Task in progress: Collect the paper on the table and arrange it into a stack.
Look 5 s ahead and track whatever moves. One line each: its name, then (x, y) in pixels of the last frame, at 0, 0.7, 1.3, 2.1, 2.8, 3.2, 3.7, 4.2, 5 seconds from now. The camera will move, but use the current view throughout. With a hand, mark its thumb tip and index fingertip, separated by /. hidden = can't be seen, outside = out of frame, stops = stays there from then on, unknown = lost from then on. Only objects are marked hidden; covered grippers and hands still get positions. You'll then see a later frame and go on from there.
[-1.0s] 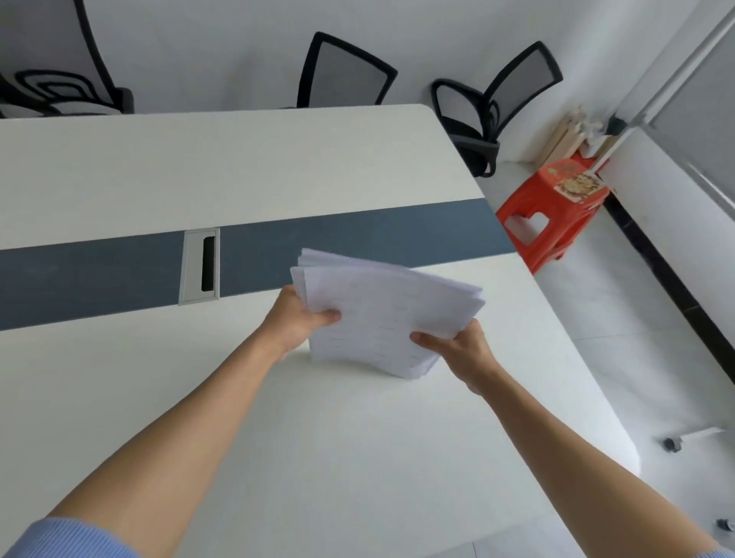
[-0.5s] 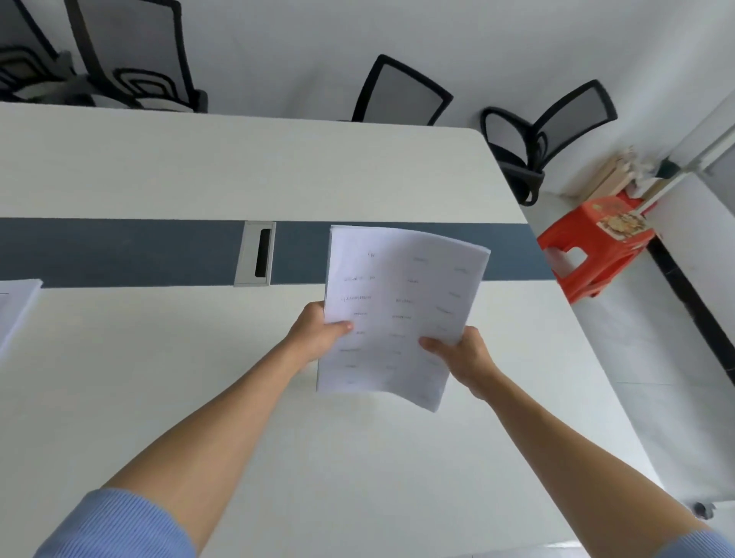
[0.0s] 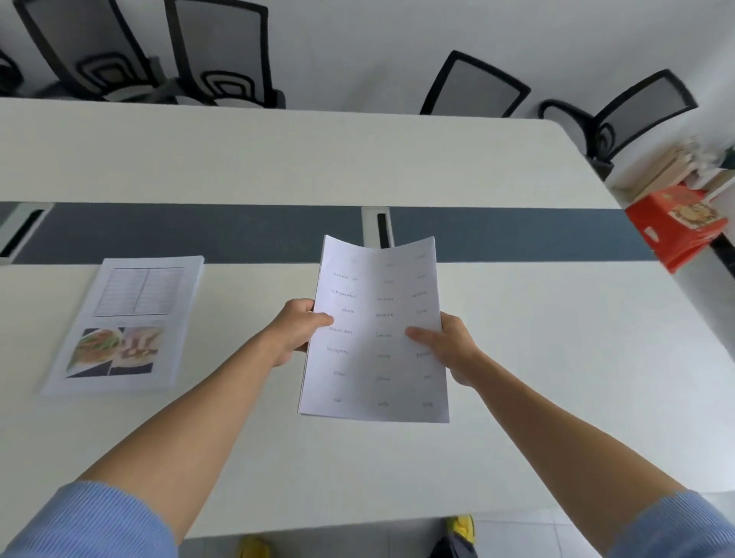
stack of white sheets with printed words: (377, 334) (132, 330) (128, 319) (85, 316) (75, 282) (63, 274) outside outside hidden
paper stack with printed table and photos: (126, 324) (126, 324) (176, 318) (247, 308) (213, 267) hidden hidden hidden hidden
left hand: (330, 322)/(332, 322) (78, 335)/(58, 328) (69, 324)/(71, 323) (57, 303)/(73, 283) (34, 294)/(34, 269) (16, 296)/(35, 285) outside outside unknown
right hand: (409, 332)/(409, 325) (169, 318)/(174, 318) (162, 301)/(202, 303) (103, 310)/(109, 308) (88, 308)/(103, 286) (76, 295)/(83, 282) outside outside unknown

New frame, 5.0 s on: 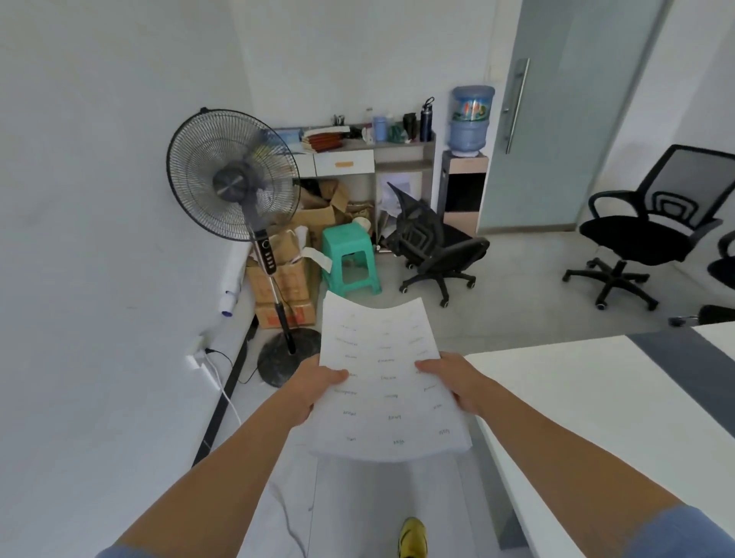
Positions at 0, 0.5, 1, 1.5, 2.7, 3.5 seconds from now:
stack of white sheets with printed words: (381, 377) (376, 251) (408, 196) (494, 181) outside outside
left hand: (348, 378)/(349, 364) (354, 247)/(352, 245) (391, 188)/(394, 185) (481, 169)/(486, 170) outside outside
right hand: (417, 368)/(413, 366) (397, 238)/(397, 241) (425, 191)/(425, 198) (513, 176)/(509, 186) outside outside

